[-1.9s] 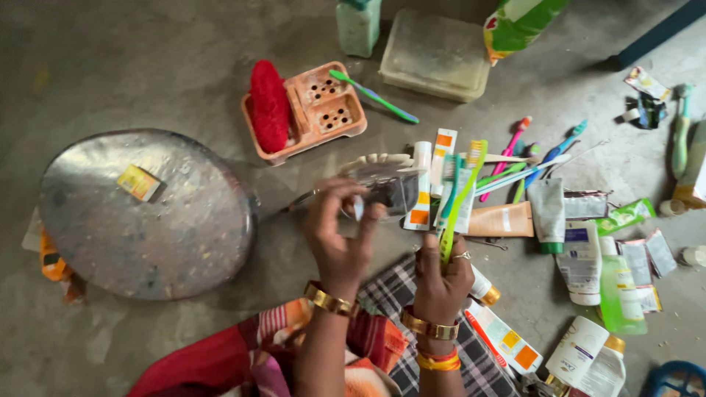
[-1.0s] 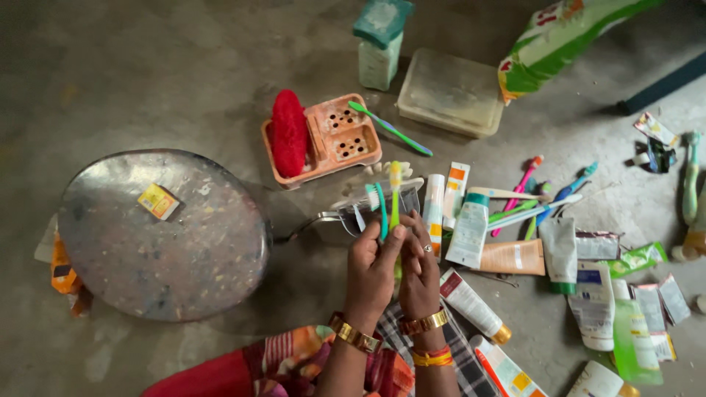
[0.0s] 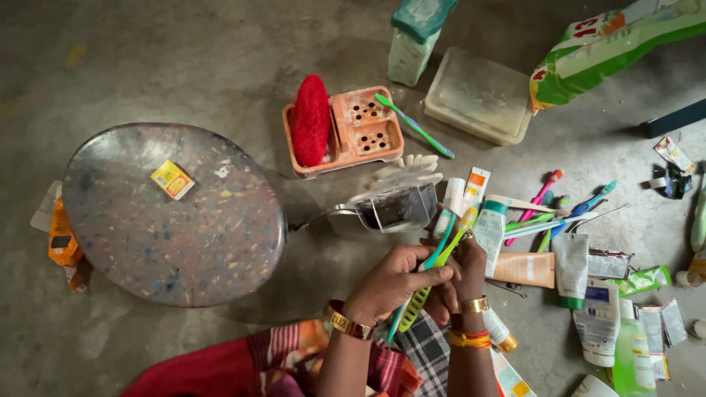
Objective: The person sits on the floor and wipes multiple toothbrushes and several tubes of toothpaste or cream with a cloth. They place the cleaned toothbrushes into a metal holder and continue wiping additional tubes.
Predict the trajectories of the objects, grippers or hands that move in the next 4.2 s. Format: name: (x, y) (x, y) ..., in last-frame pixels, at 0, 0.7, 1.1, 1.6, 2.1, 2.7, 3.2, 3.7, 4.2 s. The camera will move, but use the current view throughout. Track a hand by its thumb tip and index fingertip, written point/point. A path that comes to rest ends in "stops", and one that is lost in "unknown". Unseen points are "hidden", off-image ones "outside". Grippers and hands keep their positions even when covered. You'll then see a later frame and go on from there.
teal toothbrush: (425, 270) (418, 259) (452, 288) (474, 268) (473, 305) (461, 300) (471, 292) (461, 285) (463, 286)
lime green toothbrush: (439, 267) (430, 253) (460, 286) (477, 281) (481, 314) (469, 297) (480, 289) (471, 280) (472, 276)
green and purple toothbrush: (415, 126) (495, 166) (517, 272) (502, 265) (488, 328) hidden hidden (492, 328) hidden
white and light blue toothbrush: (546, 225) (546, 225) (546, 225) (546, 225) (546, 225) (574, 270) (508, 273) (493, 290) (485, 277)
left hand: (448, 271)/(455, 278) (442, 245)/(453, 262) (476, 265)/(492, 264) (495, 265)/(501, 270) (498, 270)/(482, 288) (482, 273)/(491, 279) (503, 285)/(514, 278) (499, 285)/(501, 278) (501, 280)/(502, 281)
right hand: (439, 246)/(447, 211) (487, 207)/(486, 204) (499, 310)/(491, 298) (500, 306)/(482, 309) (547, 297)/(549, 299) (563, 286)/(568, 290) (495, 310)/(503, 316) (567, 305)/(551, 309) (541, 221)/(551, 233)

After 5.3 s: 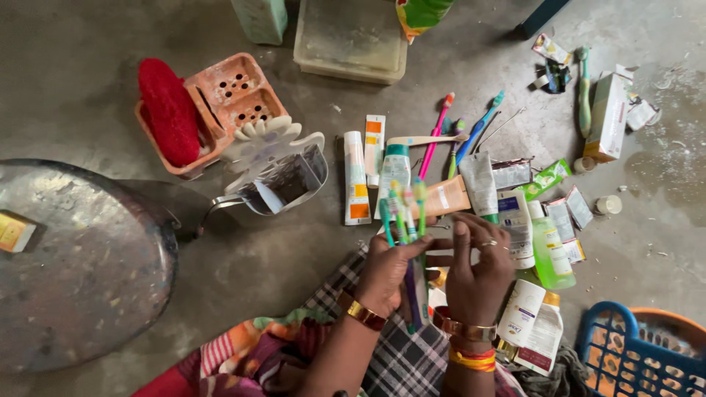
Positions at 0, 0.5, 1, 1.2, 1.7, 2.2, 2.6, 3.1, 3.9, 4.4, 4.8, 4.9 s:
teal toothbrush: (389, 237) (380, 237) (375, 234) (374, 232) (371, 230) (382, 238) (369, 233) (368, 232) (375, 231) (360, 228) (394, 243) (391, 243)
white and light blue toothbrush: (406, 243) (409, 257) (404, 252) (403, 248) (405, 258) (403, 273) (396, 262) (391, 262) (401, 269) hidden hidden hidden
bright green toothbrush: (421, 226) (407, 234) (399, 224) (398, 221) (398, 222) hidden hidden hidden hidden hidden hidden hidden
blue toothbrush: (479, 128) (479, 128) (479, 128) (468, 135) (494, 176) (411, 242) (385, 242) (361, 248) (370, 268) hidden hidden hidden
olive green and dark toothbrush: (455, 152) (455, 152) (478, 142) (466, 138) (504, 190) (424, 247) (405, 245) (392, 248) (401, 260) (403, 255) hidden hidden
cream toothbrush: (425, 140) (425, 140) (425, 140) (425, 140) (425, 140) (425, 140) (425, 140) (434, 143) (393, 265) (385, 260) (415, 286) (415, 284)
pink toothbrush: (435, 138) (435, 138) (435, 138) (435, 138) (435, 138) (435, 138) (435, 138) (435, 138) (435, 138) (439, 181) (447, 278) (442, 276)
grey cloth: (560, 373) (560, 373) (560, 373) (560, 373) (560, 373) (560, 373) (560, 373) (560, 373) (560, 373) (560, 373) (560, 373) (548, 396)
left hand: (429, 237)/(432, 221) (414, 229)/(415, 218) (408, 222)/(410, 213) (409, 221)/(411, 211) (405, 223)/(409, 211) (423, 240)/(422, 227) (409, 228)/(409, 219) (408, 227)/(410, 221) (413, 227)/(412, 221) (403, 222)/(409, 219) (444, 252)/(439, 240) (440, 253)/(436, 243)
right hand: (460, 224)/(459, 221) (455, 176)/(471, 179) (471, 162)/(481, 171) (467, 160)/(476, 169) (488, 203)/(502, 199) (417, 259)/(424, 257) (463, 182)/(473, 174) (453, 142)/(439, 136) (444, 150)/(450, 147) (441, 220)/(449, 229) (479, 342)/(495, 338) outside

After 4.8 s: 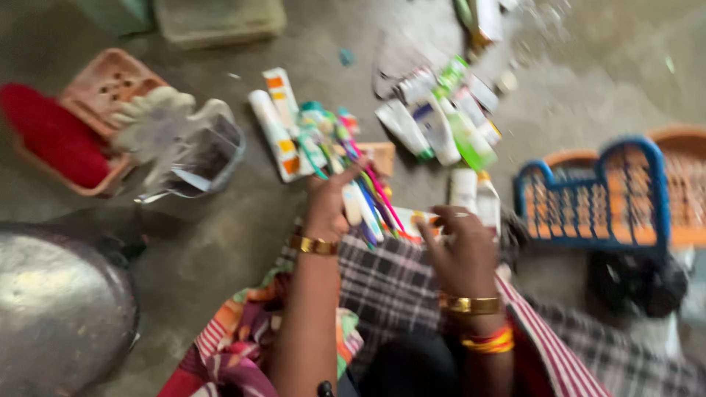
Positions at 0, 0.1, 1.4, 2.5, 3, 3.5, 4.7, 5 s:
teal toothbrush: (318, 171) (334, 181) (242, 152) (269, 129) (330, 83) (303, 59) (227, 99) (227, 99)
cream toothbrush: (349, 201) (349, 199) hidden hidden hidden hidden hidden (336, 148)
pink toothbrush: (374, 182) (372, 183) (323, 169) (365, 180) (407, 152) (403, 154) (316, 165) (302, 164)
grey cloth: (512, 237) (498, 247) (326, 179) (356, 175) (401, 147) (395, 143) (341, 182) (338, 197)
white and orange toothpaste tube: (275, 135) (275, 135) (275, 135) (275, 135) (275, 135) (284, 90) (286, 67) (286, 67)
pale tube with teal cap: (313, 121) (313, 121) (313, 121) (313, 121) (316, 53) (322, 38) stops
left hand: (365, 160)/(359, 152) (363, 164)/(359, 157) (316, 157)/(303, 135) (303, 140)/(300, 142) (357, 109)/(349, 108) (334, 82)/(331, 85) (311, 141)/(321, 143) (284, 134)/(293, 136)
right hand: (423, 226)/(436, 217) (488, 256)/(501, 264) (331, 181)/(329, 163) (368, 168)/(368, 157) (401, 150)/(411, 133) (402, 149)/(411, 129) (335, 188)/(334, 174) (339, 192)/(336, 182)

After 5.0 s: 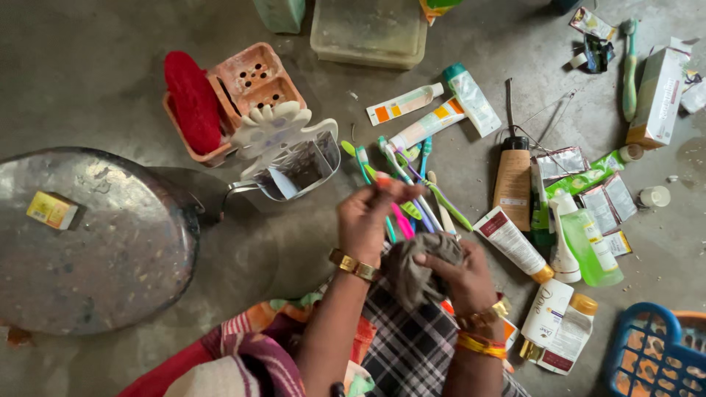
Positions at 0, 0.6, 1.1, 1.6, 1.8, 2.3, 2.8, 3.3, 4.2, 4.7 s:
pink toothbrush: (402, 221) (416, 234) (417, 249) (424, 239) (432, 267) (430, 277) (422, 231) (402, 211) (288, 165) (289, 158)
grey cloth: (421, 268) (459, 241) (455, 241) (468, 247) (467, 240) (460, 264) (427, 261) (417, 292) (407, 281) (401, 240)
left hand: (398, 187)/(405, 189) (384, 185)/(401, 190) (405, 190)/(422, 188) (422, 202)/(435, 207) (446, 232)/(448, 235) (460, 239)/(454, 246) (426, 202)/(430, 205) (402, 191)/(405, 188) (278, 168)/(268, 166) (382, 206)/(369, 225)
right hand: (423, 258)/(424, 245) (491, 235)/(473, 217) (464, 242)/(471, 224) (477, 229)/(480, 225) (464, 227)/(476, 216) (506, 225)/(490, 220) (417, 237)/(420, 229) (404, 268)/(403, 267) (396, 258)/(393, 254) (386, 233)/(398, 231)

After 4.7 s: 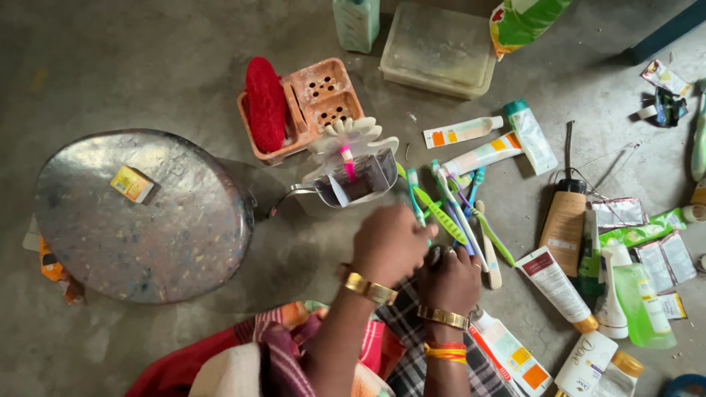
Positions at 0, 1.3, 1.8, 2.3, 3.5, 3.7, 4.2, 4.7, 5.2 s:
teal toothbrush: (418, 210) (513, 297) (518, 274) (513, 260) (460, 249) (428, 222) (440, 232) (438, 238) (436, 238)
grey cloth: (441, 265) (510, 285) (504, 267) (503, 265) (464, 313) (477, 338) (442, 277) (432, 267) (429, 267)
flower-backed toothbrush holder: (353, 169) (353, 169) (353, 169) (353, 169) (353, 169) (353, 169) (353, 169) (329, 147) (352, 148)
left hand: (434, 227)/(417, 243) (491, 308)/(497, 305) (470, 292)/(472, 288) (480, 282)/(484, 278) (454, 221)/(465, 226) (412, 190)/(426, 195) (450, 215)/(449, 205) (357, 190)/(300, 128) (361, 186)/(366, 177)
right hand: (427, 255)/(439, 255) (525, 272)/(524, 266) (514, 268)/(519, 262) (509, 265)/(514, 260) (461, 299)/(456, 291) (472, 328)/(473, 316) (428, 279)/(440, 253) (415, 269)/(418, 258) (412, 268)/(416, 260)

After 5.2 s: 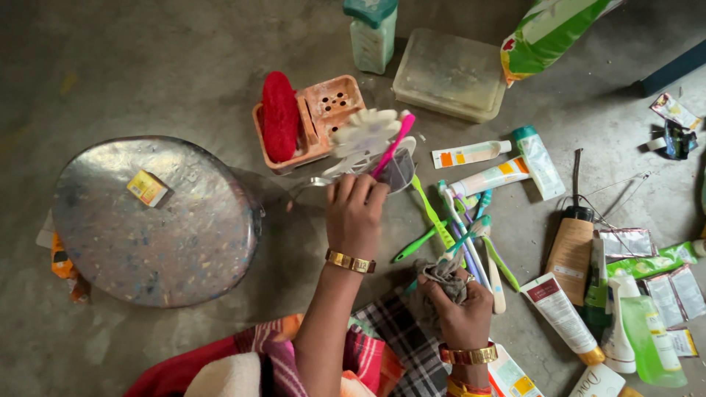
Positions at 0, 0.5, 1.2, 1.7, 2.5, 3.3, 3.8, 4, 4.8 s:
teal toothbrush: (452, 251) (451, 253) (449, 253) (456, 253) (449, 284) (469, 293) (482, 309) (478, 311) (478, 323)
grey cloth: (443, 281) (443, 281) (443, 281) (445, 282) (505, 295) (489, 294) (513, 298) (517, 298) (516, 312)
left hand: (379, 197)/(385, 189) (381, 195)/(384, 182) (379, 192)/(384, 186) (421, 201)/(400, 175) (482, 257)/(474, 279) (479, 293)/(490, 283) (499, 304)/(497, 249) (498, 301)/(507, 258) (498, 318)/(517, 277)
right hand: (426, 281)/(430, 274) (425, 279)/(429, 274) (424, 279)/(430, 275) (433, 282)/(438, 273) (535, 285)/(521, 279) (486, 279)/(492, 272) (520, 290)/(522, 283) (522, 290)/(527, 275) (570, 300)/(552, 293)

